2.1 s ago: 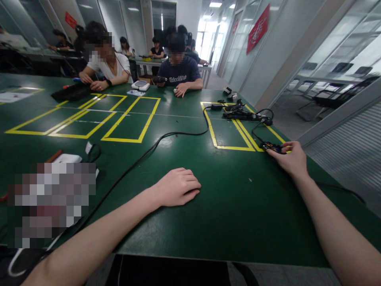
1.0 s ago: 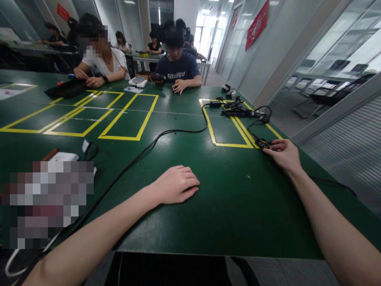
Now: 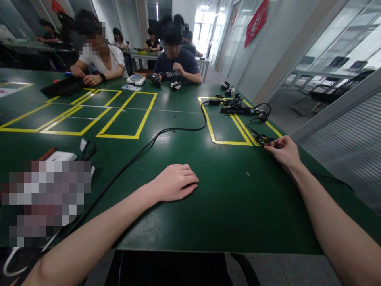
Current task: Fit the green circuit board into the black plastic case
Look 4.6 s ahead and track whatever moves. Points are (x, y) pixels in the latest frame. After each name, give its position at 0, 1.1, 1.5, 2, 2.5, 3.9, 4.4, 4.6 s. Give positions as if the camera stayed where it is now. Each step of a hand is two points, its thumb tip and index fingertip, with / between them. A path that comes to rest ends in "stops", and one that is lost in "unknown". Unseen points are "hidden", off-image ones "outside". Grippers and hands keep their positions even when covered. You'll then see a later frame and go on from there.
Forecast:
green circuit board with black power cord: (270, 143) (266, 144) (267, 143) hidden hidden (196, 186) (194, 186) (193, 183)
left hand: (197, 185)/(198, 185) (197, 185)/(198, 185) (197, 185)/(198, 185) (197, 186)/(198, 186) (196, 186)/(197, 185) (191, 191)/(189, 184) (189, 190)/(188, 183) (188, 188)/(185, 181)
right hand: (262, 145)/(278, 143) (259, 148)/(270, 142) (259, 146)/(275, 140) unknown

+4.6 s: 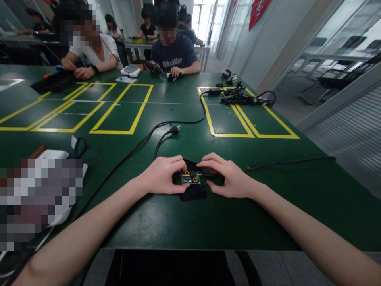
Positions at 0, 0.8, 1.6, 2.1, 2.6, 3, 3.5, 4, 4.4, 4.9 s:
green circuit board with black power cord: (190, 178) (190, 169) (189, 187) (190, 183) (192, 184) stops
black plastic case bottom half: (192, 195) (192, 195) (192, 195) (192, 195) (193, 190) (192, 189) (191, 190) (191, 190) (193, 187) (193, 187)
left hand: (185, 183)/(183, 176) (182, 175)/(186, 165) (185, 198)/(174, 186) (178, 183)/(176, 181) (184, 187)/(177, 186) (183, 183)/(174, 184) (183, 184)/(172, 187) (182, 185)/(177, 185) (181, 180)/(180, 182) (182, 166)/(183, 164)
right hand: (209, 182)/(199, 172) (205, 171)/(196, 165) (206, 185)/(196, 184) (206, 183)/(201, 181) (203, 191)/(212, 189) (202, 190)/(210, 190) (202, 193)/(208, 190) (201, 193)/(207, 189) (205, 183)/(207, 179) (200, 170)/(197, 164)

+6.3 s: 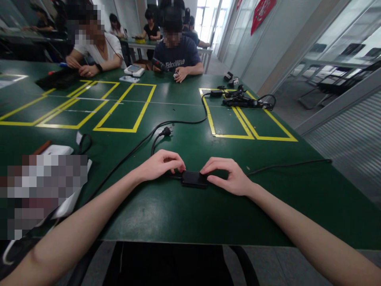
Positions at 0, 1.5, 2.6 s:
left hand: (183, 164)/(185, 171) (197, 186)/(189, 178) (197, 182)/(190, 170)
right hand: (205, 177)/(202, 178) (196, 185)/(193, 175) (199, 177)/(194, 172)

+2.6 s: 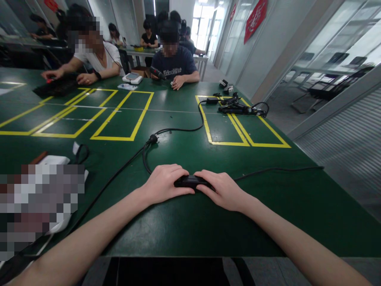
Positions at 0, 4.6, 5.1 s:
black plastic case bottom half: (190, 186) (237, 154) (237, 154)
black plastic case top half: (190, 180) (250, 150) (250, 150)
left hand: (194, 191)/(188, 178) (187, 184)/(189, 186) (187, 184)/(189, 186)

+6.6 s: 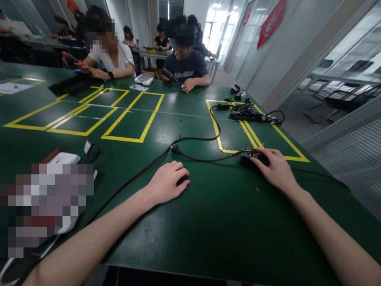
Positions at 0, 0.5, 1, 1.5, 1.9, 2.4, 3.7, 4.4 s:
green circuit board with black power cord: (251, 153) (234, 163) (187, 192) (191, 193) (189, 194) (188, 185) (187, 185) (186, 182)
black plastic case bottom half: (249, 164) (236, 174) (187, 205) (192, 203) stops
black plastic case top half: (263, 160) (246, 167) (222, 169) (190, 171) stops
left hand: (187, 180)/(186, 178) (190, 182)/(190, 178) (192, 184)/(185, 182) (185, 200)/(192, 187) (182, 198)/(192, 186) (174, 186)/(173, 187) (171, 184)/(168, 186) (169, 181)/(166, 183)
right hand: (251, 157)/(251, 151) (235, 166)/(233, 160) (182, 197)/(179, 190) (193, 199)/(191, 187) (192, 199)/(189, 186) (188, 191)/(190, 182) (199, 186)/(191, 184) (207, 187)/(210, 188)

